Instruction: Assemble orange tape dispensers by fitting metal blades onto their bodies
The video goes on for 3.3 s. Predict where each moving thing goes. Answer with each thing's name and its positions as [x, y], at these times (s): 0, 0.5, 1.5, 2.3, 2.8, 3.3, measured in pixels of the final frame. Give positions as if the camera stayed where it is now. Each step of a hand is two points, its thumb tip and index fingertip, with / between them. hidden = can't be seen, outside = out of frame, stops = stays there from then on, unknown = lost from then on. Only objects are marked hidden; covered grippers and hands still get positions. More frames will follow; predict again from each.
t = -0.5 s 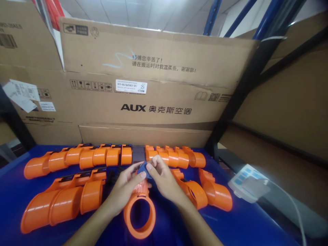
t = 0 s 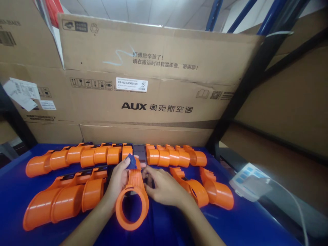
orange tape dispenser: [133, 197] [131, 197] [133, 201] [149, 179] [140, 168] [135, 168]
blue plastic guard: hidden hidden [152, 171] [148, 161] [149, 166] [146, 169]
left hand: [131, 157]/[138, 156] [127, 155]/[138, 155] [134, 157]/[142, 154] [136, 164]/[132, 155] [134, 165]/[129, 149] [137, 164]/[127, 151]
right hand: [146, 184]/[144, 179] [153, 181]/[150, 178] [154, 158]/[148, 152] [149, 167]/[148, 155] [144, 173]/[147, 155] [142, 176]/[144, 156]

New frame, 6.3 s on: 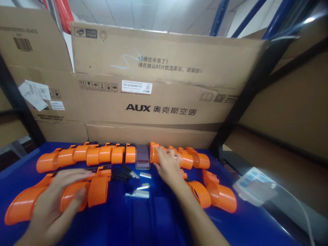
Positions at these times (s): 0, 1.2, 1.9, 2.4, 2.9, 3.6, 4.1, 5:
orange tape dispenser: [155, 153] [138, 175] [136, 175] [133, 174] [135, 174] [141, 184] [143, 185] [145, 185]
thin metal blade: hidden hidden hidden [145, 176] [155, 158] [159, 153] [159, 154] [150, 152]
left hand: [84, 183]/[87, 173] [139, 155]/[137, 157] [136, 153]/[136, 158] [134, 153]/[134, 157] [134, 153]/[133, 158] [141, 156]/[140, 156] [144, 157]/[141, 157] [142, 157]/[139, 150]
right hand: [158, 161]/[156, 147] [146, 189]/[145, 185] [145, 184]/[144, 185] [149, 179]/[149, 181] [157, 158]/[158, 163] [160, 154]/[158, 156] [159, 154]/[156, 157] [158, 158]/[155, 151]

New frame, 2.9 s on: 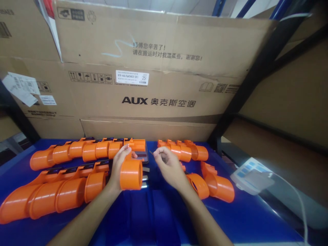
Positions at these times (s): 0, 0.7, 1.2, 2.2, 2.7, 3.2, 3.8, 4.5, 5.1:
orange tape dispenser: [132, 169] [139, 178] [141, 180] [143, 179] [139, 180] [126, 169] [122, 165] [132, 173] [142, 180]
thin metal blade: [153, 152] [157, 147] [157, 147] [148, 146] [147, 146] [134, 140] [130, 139] [137, 143] [144, 147]
left hand: [131, 147]/[131, 153] [138, 150]/[138, 151] [141, 151]/[138, 151] [139, 152]/[137, 144] [141, 151]/[140, 145] [128, 142]/[133, 152] [122, 141]/[125, 149] unknown
right hand: [155, 152]/[156, 157] [158, 148]/[156, 150] [157, 148]/[154, 151] [156, 152]/[153, 145] [158, 151]/[154, 143] [143, 178]/[136, 178] [136, 181]/[131, 181] [137, 177]/[132, 174] [162, 149]/[162, 144]

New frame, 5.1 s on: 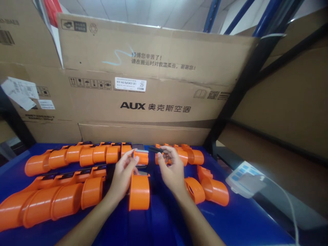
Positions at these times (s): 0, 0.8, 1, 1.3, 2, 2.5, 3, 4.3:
black blade cover: [156, 149] [143, 156] [140, 155] [140, 156] [141, 157] [140, 156] stops
small blue side cap: hidden hidden hidden hidden [154, 161] [151, 156] [151, 158] [146, 162]
left hand: [138, 155]/[135, 149] [143, 162]/[139, 152] [141, 160]/[137, 152] [142, 161]/[136, 152] [142, 162]/[137, 152] [142, 160]/[138, 153] stops
right hand: [159, 153]/[159, 148] [151, 156]/[149, 150] [158, 158]/[154, 156] [157, 172]/[157, 168] [151, 162]/[150, 156] [153, 154]/[150, 154] [150, 158]/[154, 164] [148, 162]/[152, 166]

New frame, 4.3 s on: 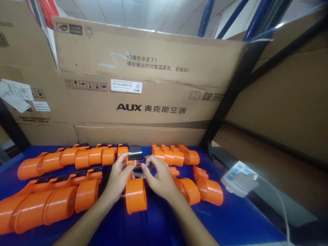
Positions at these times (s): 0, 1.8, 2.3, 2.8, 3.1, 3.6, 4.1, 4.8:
orange tape dispenser: [136, 187] hidden [127, 183] [129, 189] [130, 188] [131, 187] [143, 177] [141, 174]
small blue side cap: [142, 163] hidden [122, 152] [126, 156] [127, 155] [129, 155] [132, 159] [129, 161]
blue plastic guard: hidden hidden hidden [145, 171] [144, 166] [142, 162] [145, 156] [144, 159]
right hand: [144, 164]/[147, 167] [139, 197]/[144, 194] [137, 195]/[139, 193] [150, 159]/[154, 167] [149, 156]/[151, 165] [142, 162]/[146, 169] [147, 159]/[149, 153] [143, 163]/[144, 155]

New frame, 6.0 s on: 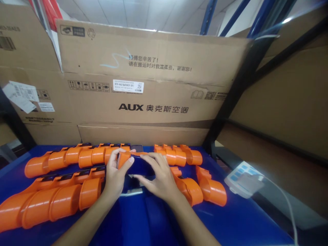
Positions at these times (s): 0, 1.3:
left hand: [133, 157]/[125, 151] [122, 147]/[126, 148]
right hand: [138, 175]/[140, 155] [133, 189]/[130, 163]

